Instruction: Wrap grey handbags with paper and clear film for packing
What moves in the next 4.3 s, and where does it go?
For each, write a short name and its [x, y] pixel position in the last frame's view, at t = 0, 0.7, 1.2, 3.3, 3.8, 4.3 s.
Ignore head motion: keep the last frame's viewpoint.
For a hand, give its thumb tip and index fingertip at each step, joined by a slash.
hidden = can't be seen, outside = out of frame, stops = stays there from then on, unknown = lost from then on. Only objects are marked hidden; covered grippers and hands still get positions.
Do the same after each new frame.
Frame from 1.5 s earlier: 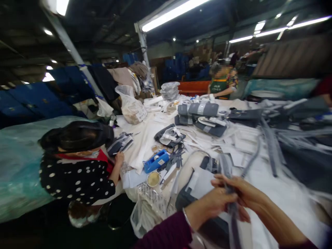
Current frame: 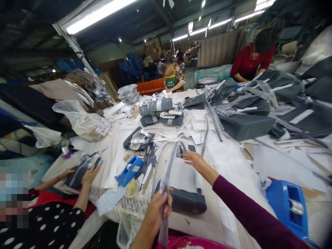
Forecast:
grey strap in clear film: [166, 183] [179, 159] [175, 158] [181, 153] [185, 151] [185, 146]
left hand: [168, 192]/[172, 190] [181, 159]/[182, 160] [178, 162]/[180, 160] [182, 153]/[188, 155] [188, 155]/[191, 157] [186, 146]/[189, 151]
right hand: [186, 155]/[184, 157] [195, 179]/[191, 182] [186, 170]/[182, 171] [184, 169]/[183, 168] unknown

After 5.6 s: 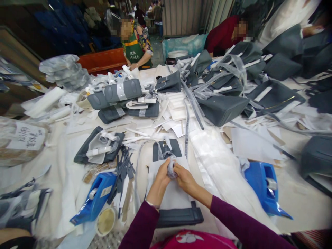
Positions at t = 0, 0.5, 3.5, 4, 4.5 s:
right hand: [175, 177]/[173, 176] [177, 172]/[176, 172] [120, 211]/[117, 198] [117, 212]/[114, 202] [142, 176]/[141, 177]

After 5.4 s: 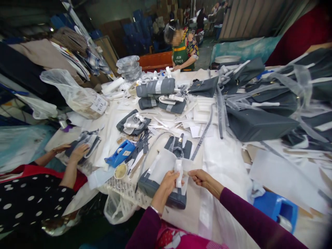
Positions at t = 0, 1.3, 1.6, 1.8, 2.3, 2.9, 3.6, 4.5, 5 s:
grey strap in clear film: hidden [176, 175] [175, 175] [175, 174] [177, 177] [177, 171] [181, 171] [179, 171] [174, 169]
small paper strip: [186, 173] [175, 175] [174, 174] [173, 172] [176, 176] [178, 171] [182, 168] [180, 167] [175, 170]
right hand: [189, 174]/[192, 177] [177, 171]/[176, 175] [177, 171]/[175, 173] [175, 172]/[170, 172] [174, 174]/[175, 177] [189, 170]/[178, 169] outside outside [173, 167]/[176, 172]

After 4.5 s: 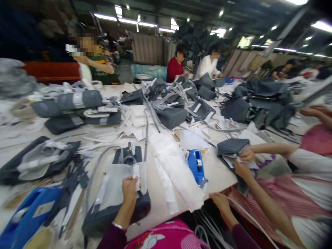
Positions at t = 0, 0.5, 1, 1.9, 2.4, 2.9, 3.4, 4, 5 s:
grey handbag with white paper: [118, 194] [118, 194] [118, 194] [118, 194] [118, 194] [127, 187] [126, 185] [129, 189] [129, 189]
grey strap in clear film: [93, 173] [93, 173] [93, 173] [93, 173] [93, 173] [93, 173] [88, 181] [78, 194] [109, 163]
small paper strip: [136, 171] [131, 177] [134, 177] [136, 172] [137, 171] [139, 168] [139, 168] [139, 168] hidden
left hand: [139, 175]/[132, 176] [136, 176]/[129, 175] [137, 177]/[134, 178] [137, 179]/[136, 175] [122, 186]/[120, 177] [93, 197]/[99, 198] [82, 202]/[82, 199] [72, 195]/[68, 191] [100, 171]/[105, 164]
right hand: [207, 190]/[209, 196] [128, 174]/[133, 176] [137, 176]/[140, 176] [139, 176]/[138, 172] [136, 174]/[143, 167] [145, 168]/[148, 174] [119, 190]/[114, 188] [77, 179]/[80, 185] [121, 173]/[114, 187]

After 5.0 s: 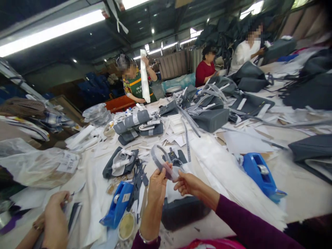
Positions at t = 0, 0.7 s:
right hand: [177, 174]/[174, 185] [175, 173]/[171, 178]

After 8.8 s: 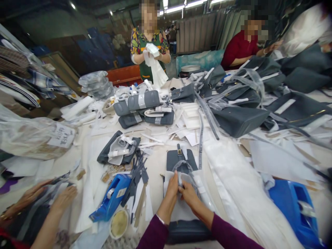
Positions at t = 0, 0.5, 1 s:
grey strap in clear film: [179, 178] [168, 193] [172, 197]
left hand: [177, 171]/[180, 176] [169, 193]/[163, 193] [175, 189]/[176, 190]
right hand: [178, 188]/[174, 184] [175, 189]/[176, 191] [175, 198]/[174, 197]

